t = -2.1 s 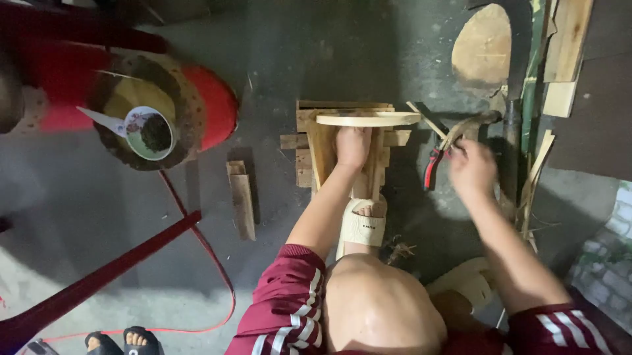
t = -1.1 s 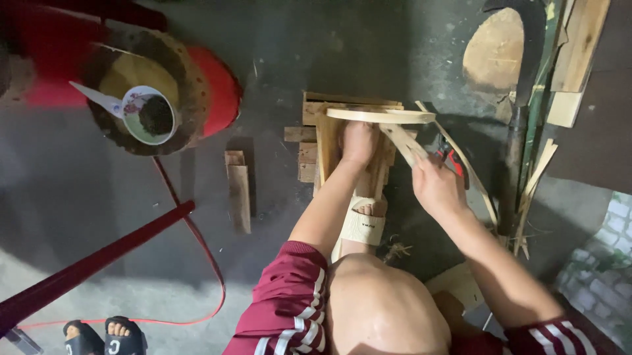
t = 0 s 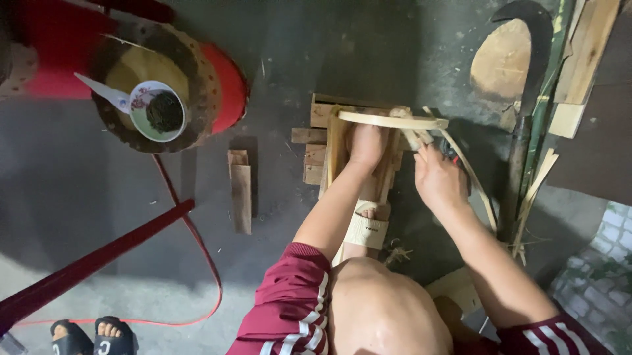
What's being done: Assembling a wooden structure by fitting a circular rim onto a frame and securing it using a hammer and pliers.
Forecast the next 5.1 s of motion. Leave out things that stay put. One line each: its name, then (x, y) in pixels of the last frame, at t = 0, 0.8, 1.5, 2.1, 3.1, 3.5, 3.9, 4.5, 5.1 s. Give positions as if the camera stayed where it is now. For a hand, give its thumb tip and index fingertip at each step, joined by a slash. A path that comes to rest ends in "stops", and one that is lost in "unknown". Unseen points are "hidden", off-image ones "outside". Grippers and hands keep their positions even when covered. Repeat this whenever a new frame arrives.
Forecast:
claw hammer with wooden handle: (417, 138) (417, 139) (415, 134) (422, 137) (423, 138) (434, 143) (422, 139) (414, 137) (431, 148)
right hand: (414, 157)/(425, 151) (416, 156)/(426, 156) (419, 152)/(428, 155) (419, 156)/(433, 158) (417, 158)/(431, 164) (424, 160)/(435, 171) (417, 157)/(432, 159) (411, 157)/(423, 155) (422, 166)/(436, 173)

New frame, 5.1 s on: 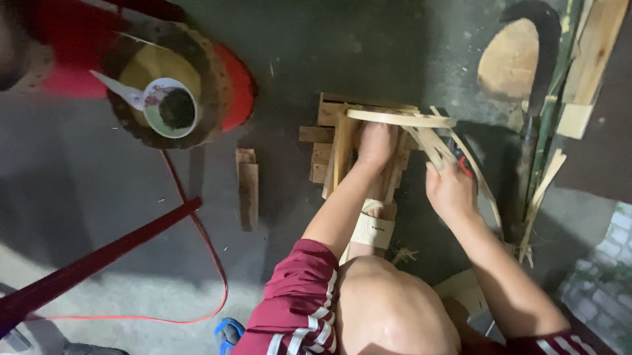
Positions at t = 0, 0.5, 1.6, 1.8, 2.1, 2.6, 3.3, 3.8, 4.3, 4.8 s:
claw hammer with wooden handle: (433, 147) (447, 166) (432, 172) (438, 169) (433, 156) (423, 139) (425, 136) (419, 140) (414, 138) (427, 136)
right hand: (425, 165)/(439, 172) (438, 182)/(443, 177) (427, 190)/(429, 187) (430, 188)/(432, 188) (427, 175)/(434, 178) (416, 157)/(428, 158) (419, 156)/(431, 157) (415, 158)/(424, 162) (413, 154)/(423, 159) (420, 155)/(433, 157)

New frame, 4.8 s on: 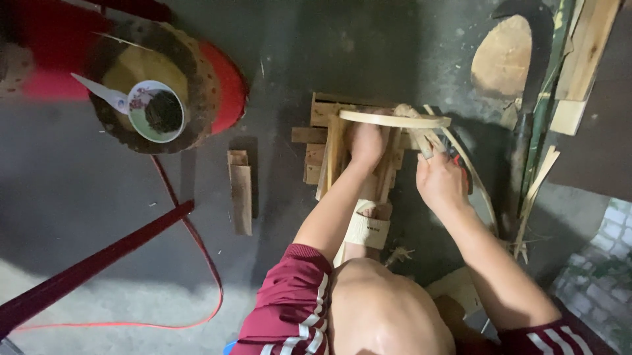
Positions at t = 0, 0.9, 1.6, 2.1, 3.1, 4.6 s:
claw hammer with wooden handle: (425, 139) (419, 144) (423, 144) (416, 138) (437, 163) (429, 147)
left hand: (390, 122)/(390, 117) (391, 138)/(383, 131) (386, 141)/(385, 141) (384, 143)/(385, 142) (379, 141)/(385, 136) (379, 133)/(385, 113)
right hand: (418, 158)/(431, 161) (415, 160)/(424, 160) (418, 161)/(426, 167) (411, 152)/(422, 161) (426, 180)/(436, 181) (421, 166)/(429, 160)

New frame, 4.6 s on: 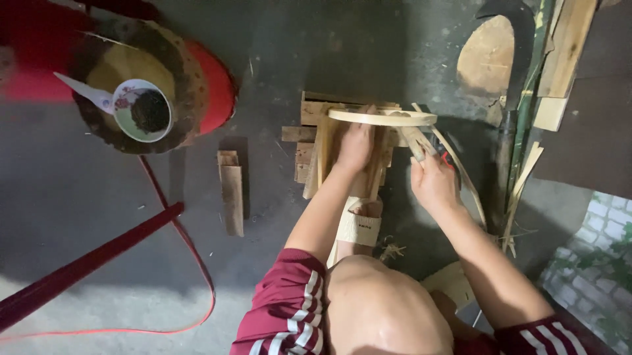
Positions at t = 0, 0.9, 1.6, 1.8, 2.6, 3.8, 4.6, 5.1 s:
claw hammer with wooden handle: (417, 141) (409, 135) (467, 157) (477, 155) (472, 157) stops
wooden slat frame with circular rim: (359, 149) (362, 151) (363, 149) (363, 149) (362, 153) (362, 150) (356, 148) (335, 145)
left hand: (368, 129)/(373, 108) (366, 142)/(372, 131) (345, 156)/(339, 146) (348, 164)/(308, 139) (338, 178)/(325, 143) (326, 179)/(314, 144) (315, 177)/(296, 138) (311, 163)/(277, 147)
right hand: (410, 160)/(418, 154) (403, 152)/(415, 155) (464, 167)/(470, 158) (470, 166)/(485, 160) (393, 154)/(394, 151) (407, 167)/(405, 131) (396, 156)/(390, 137) (358, 152)/(368, 138)

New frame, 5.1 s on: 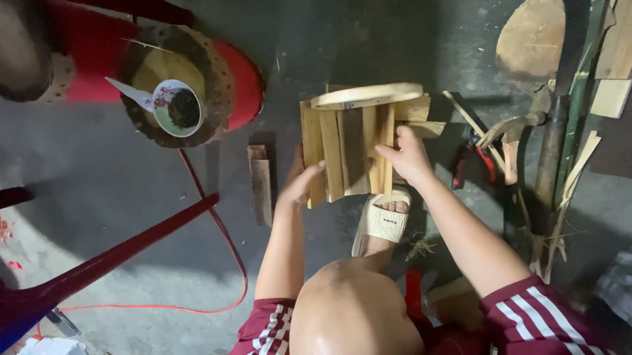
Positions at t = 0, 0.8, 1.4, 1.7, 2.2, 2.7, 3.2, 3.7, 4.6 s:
wooden slat frame with circular rim: (355, 141) (358, 141) (360, 140) (367, 138) (369, 137) (369, 131) stops
left hand: (327, 158)/(298, 142) (329, 156)/(321, 137) (331, 161)/(306, 140) (324, 164)/(315, 139) (330, 166)/(306, 139) (175, 144)/(170, 140) (183, 111)/(182, 106) (185, 105)/(179, 97) (185, 99)/(185, 99)
right hand: (379, 148)/(391, 134) (386, 148)/(398, 139) (389, 150)/(405, 137) (394, 151)/(406, 139) (393, 152)/(413, 136) (451, 190)/(455, 184) (446, 215)/(448, 209) (449, 219)/(453, 211) (449, 223)/(454, 216)

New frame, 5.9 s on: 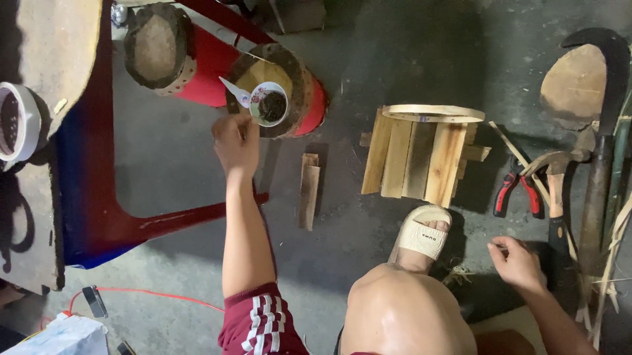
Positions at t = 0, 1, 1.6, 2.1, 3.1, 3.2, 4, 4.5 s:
wooden slat frame with circular rim: (420, 153) (420, 153) (420, 153) (420, 153) (417, 157) (417, 158) (420, 161) (405, 161)
thin wooden slat: (309, 197) (309, 197) (309, 197) (296, 199) (475, 176) (481, 176) (467, 165) (443, 169)
small metal nail: hidden (426, 209) (452, 214) (455, 228) hidden hidden hidden hidden
left hand: (255, 123)/(249, 123) (421, 218)/(423, 214) (324, 195)/(303, 190) (307, 208)/(291, 199) (375, 169)/(370, 160) (382, 170)/(373, 161) (392, 171)/(386, 155) (376, 172)/(373, 161)
right hand: (493, 249)/(497, 244) (432, 222)/(430, 208) (461, 224)/(456, 214) (463, 230)/(459, 224) (482, 174)/(484, 187) (486, 171)/(489, 185) (459, 165)/(469, 178) (439, 169)/(450, 181)

